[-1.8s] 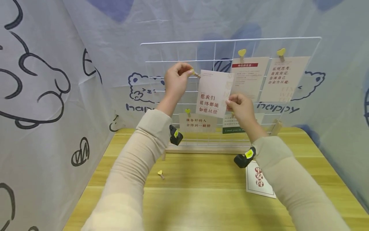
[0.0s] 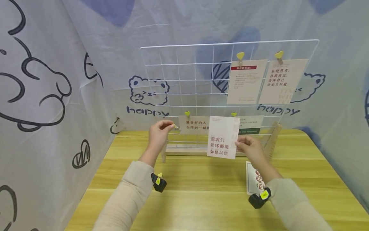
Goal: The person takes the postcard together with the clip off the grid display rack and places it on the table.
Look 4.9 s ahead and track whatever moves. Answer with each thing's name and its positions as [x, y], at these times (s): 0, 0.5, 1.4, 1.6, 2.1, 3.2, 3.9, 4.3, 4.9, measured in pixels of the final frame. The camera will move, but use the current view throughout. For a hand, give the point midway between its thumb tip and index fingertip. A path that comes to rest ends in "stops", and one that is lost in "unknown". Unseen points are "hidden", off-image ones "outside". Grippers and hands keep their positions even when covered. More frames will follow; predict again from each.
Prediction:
white postcard with large red text at the bottom: [223, 137] [227, 146] [229, 159] [229, 161] [229, 166] [229, 171] [228, 177] stops
wooden clip with yellow heart: [175, 127] [168, 138] [158, 155] [157, 157] [155, 165] [154, 180] stops
left hand: [174, 124] [167, 135] [158, 151] [157, 153] [154, 161] [154, 175] [155, 178] [154, 177] [152, 177]
right hand: [232, 140] [235, 148] [236, 159] [237, 162] [236, 166] [236, 166] [235, 171] stops

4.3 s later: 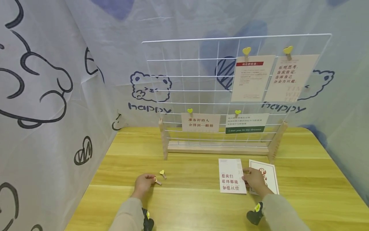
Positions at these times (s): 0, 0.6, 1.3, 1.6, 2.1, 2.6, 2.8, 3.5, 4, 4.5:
left hand: [156, 175] [153, 174] [157, 162] [161, 155] [170, 139] [178, 129] [181, 124] [196, 106] [204, 97] [213, 86]
right hand: [239, 171] [239, 171] [242, 162] [244, 154] [244, 142] [246, 132] [246, 127] [250, 112] [254, 104] [256, 97]

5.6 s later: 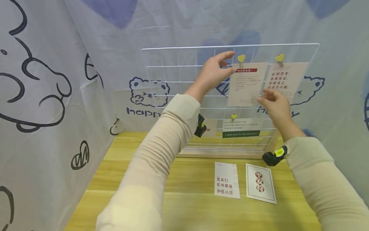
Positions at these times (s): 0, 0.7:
left hand: [232, 63] [241, 60]

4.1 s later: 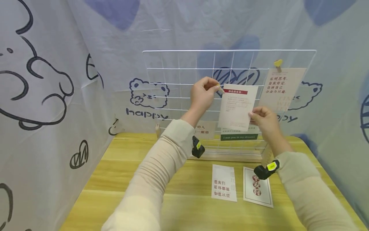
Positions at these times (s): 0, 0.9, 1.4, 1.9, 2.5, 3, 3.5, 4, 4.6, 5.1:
white postcard with red header stripe: [238, 108] [228, 127] [221, 136] [213, 147] [206, 158] [202, 165] [200, 172] [198, 175] [199, 178] [199, 179]
wooden clip with yellow heart: [221, 90] [197, 124] [187, 139] [172, 154] [162, 170] [157, 180] [151, 187] [147, 194] [146, 199] [143, 197]
left hand: [216, 87] [194, 121] [183, 136] [170, 151] [160, 165] [155, 173] [150, 179] [147, 186] [145, 191] [142, 191]
right hand: [244, 113] [233, 130] [228, 138] [220, 148] [213, 159] [209, 164] [207, 169] [205, 173] [205, 175] [205, 176]

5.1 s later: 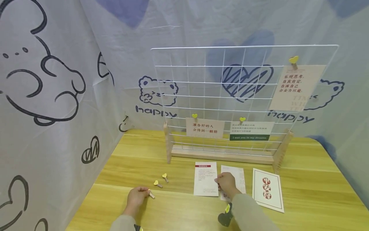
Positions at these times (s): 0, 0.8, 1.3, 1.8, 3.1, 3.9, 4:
white postcard with red header stripe: [206, 178] [207, 186] stops
left hand: [150, 187] [147, 183] [152, 170] [166, 153] [207, 120] [246, 93] [250, 91]
right hand: [213, 176] [216, 175] [221, 167] [228, 153] [263, 126] [287, 107] [289, 106]

